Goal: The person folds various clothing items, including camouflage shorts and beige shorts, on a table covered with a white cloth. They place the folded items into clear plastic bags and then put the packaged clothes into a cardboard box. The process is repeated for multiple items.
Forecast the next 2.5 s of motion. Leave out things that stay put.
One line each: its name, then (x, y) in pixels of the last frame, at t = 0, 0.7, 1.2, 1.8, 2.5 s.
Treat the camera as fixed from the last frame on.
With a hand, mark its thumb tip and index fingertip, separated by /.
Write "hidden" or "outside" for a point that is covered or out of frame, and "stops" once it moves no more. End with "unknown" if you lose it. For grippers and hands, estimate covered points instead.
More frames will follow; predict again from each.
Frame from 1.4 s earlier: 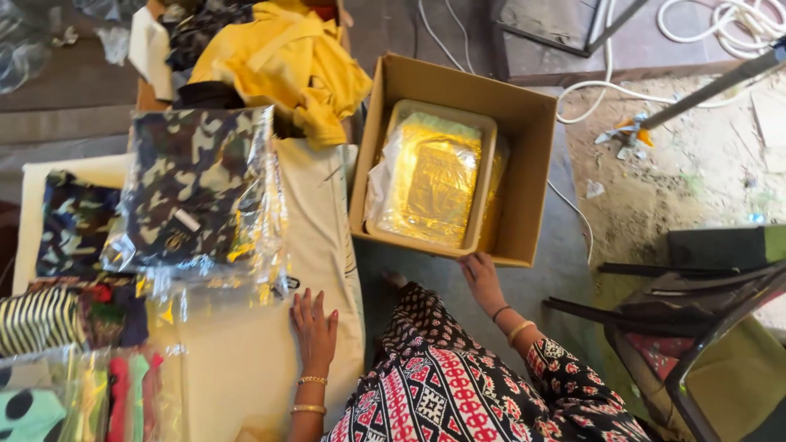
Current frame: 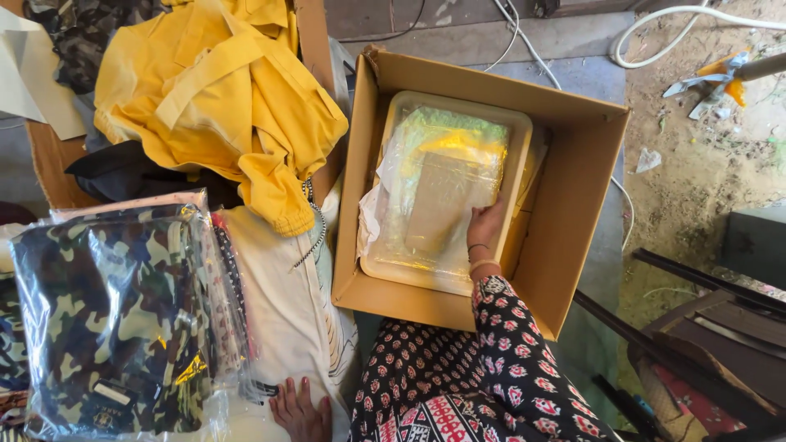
clear plastic bag: (442, 190) (418, 294) outside outside outside
left hand: (326, 392)/(303, 376) (306, 406)/(287, 386) outside outside outside
right hand: (474, 207)/(494, 192) (474, 249)/(467, 248) (241, 424)/(229, 411) (239, 393)/(255, 391) (248, 439)/outside

